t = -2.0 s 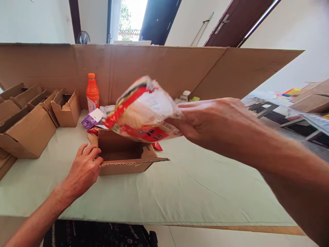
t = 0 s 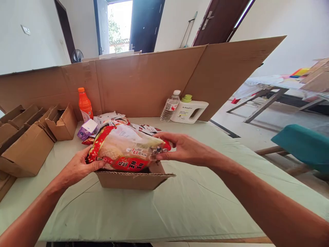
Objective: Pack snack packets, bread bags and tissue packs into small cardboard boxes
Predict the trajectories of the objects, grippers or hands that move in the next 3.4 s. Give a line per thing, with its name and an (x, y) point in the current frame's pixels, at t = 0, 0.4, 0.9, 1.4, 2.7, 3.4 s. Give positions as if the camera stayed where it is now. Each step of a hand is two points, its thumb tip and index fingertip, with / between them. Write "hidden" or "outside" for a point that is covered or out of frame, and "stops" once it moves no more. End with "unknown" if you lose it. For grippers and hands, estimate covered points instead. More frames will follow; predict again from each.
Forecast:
red and clear rice cracker bag: (126, 149) (129, 152) (134, 164) (121, 172) hidden hidden
small cardboard box with clear tape: (133, 176) (133, 176) (133, 176) (130, 176) (134, 172) (200, 184)
left hand: (107, 161)/(107, 152) (109, 169)/(100, 138) (105, 178)/(107, 159) (93, 177)/(99, 179) (107, 174)/(113, 165) (176, 167)/(182, 163)

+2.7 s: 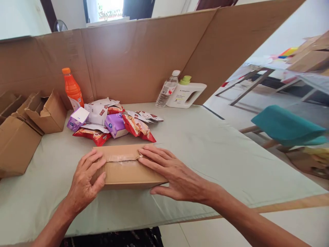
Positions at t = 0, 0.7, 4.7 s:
small cardboard box with clear tape: (129, 167) (186, 169) hidden
left hand: (100, 171)/(106, 161) (171, 156)/(176, 151) outside
right hand: (147, 187)/(135, 158) (230, 191)/(226, 170) unknown

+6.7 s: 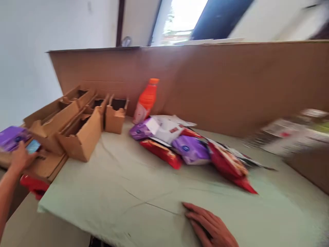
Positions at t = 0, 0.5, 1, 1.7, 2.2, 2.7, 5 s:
small brown cardboard box: (82, 134) (82, 134) (116, 174) (199, 190) (209, 203) (221, 219) (225, 231)
red snack packet: (230, 167) (230, 167) (230, 167) (230, 167) (264, 202) hidden (232, 226)
left hand: (41, 142)/(32, 134) (75, 140)/(68, 126) (93, 181)/(99, 178) (164, 193)/(187, 202) unknown
right hand: (192, 220)/(185, 217) (193, 217)/(183, 216) (208, 227)/(194, 214) (255, 190)/(255, 173) (306, 216)/(271, 196) unknown

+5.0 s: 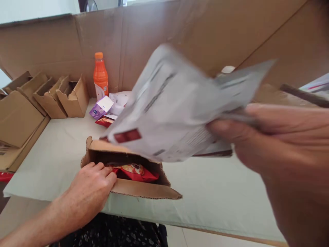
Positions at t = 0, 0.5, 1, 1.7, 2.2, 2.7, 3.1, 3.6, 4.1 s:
small brown cardboard box: (131, 175) (130, 173) (128, 168) (128, 170) (129, 172) (127, 172) (125, 165) stops
white snack pouch: hidden (124, 155) (112, 158) (119, 158) stops
white snack pouch: (177, 116) (177, 116) (177, 116) (173, 114) (209, 93) (117, 154) (120, 154) stops

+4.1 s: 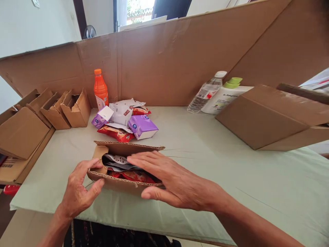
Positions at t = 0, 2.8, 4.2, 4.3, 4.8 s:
small brown cardboard box: (127, 172) (276, 161) stops
small cardboard box with torn flaps: (56, 111) (56, 111) (67, 131) (94, 155) (102, 171)
purple tissue pack: (142, 126) (142, 126) (138, 126) (138, 127) (132, 129)
left hand: (100, 177)/(100, 160) (98, 169)/(101, 161) (65, 152)/(68, 149) (75, 179)/(82, 179) (64, 202)/(75, 204)
right hand: (142, 197)/(127, 162) (201, 165)/(200, 152) (145, 130)/(149, 125) (145, 131)/(149, 125) (123, 150)/(120, 141)

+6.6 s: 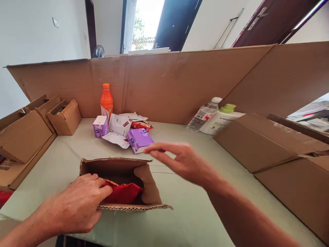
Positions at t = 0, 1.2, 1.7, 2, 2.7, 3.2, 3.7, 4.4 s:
small cardboard box with torn flaps: (122, 185) (122, 195) (125, 191) (127, 197) (124, 190) (122, 186) (121, 184) (117, 178)
white snack pouch: (120, 124) (118, 170) (121, 182) (121, 182) (121, 182) (121, 182) (121, 182) hidden
white snack pouch: (116, 139) (116, 139) (116, 139) (114, 139) (116, 174) (111, 174) (121, 175) hidden
left hand: (98, 204)/(109, 200) (94, 220)/(106, 206) (96, 215)/(103, 205) (92, 218)/(103, 205) (98, 211)/(101, 205) (97, 207)/(102, 202) (91, 193)/(86, 169) (91, 181)/(100, 168)
right hand: (146, 153)/(139, 154) (142, 176)/(130, 179) (130, 138)/(125, 139) (114, 148)/(114, 144) (136, 176)/(126, 180) (122, 177)/(112, 176) (139, 160)/(129, 155) (143, 211)/(131, 176)

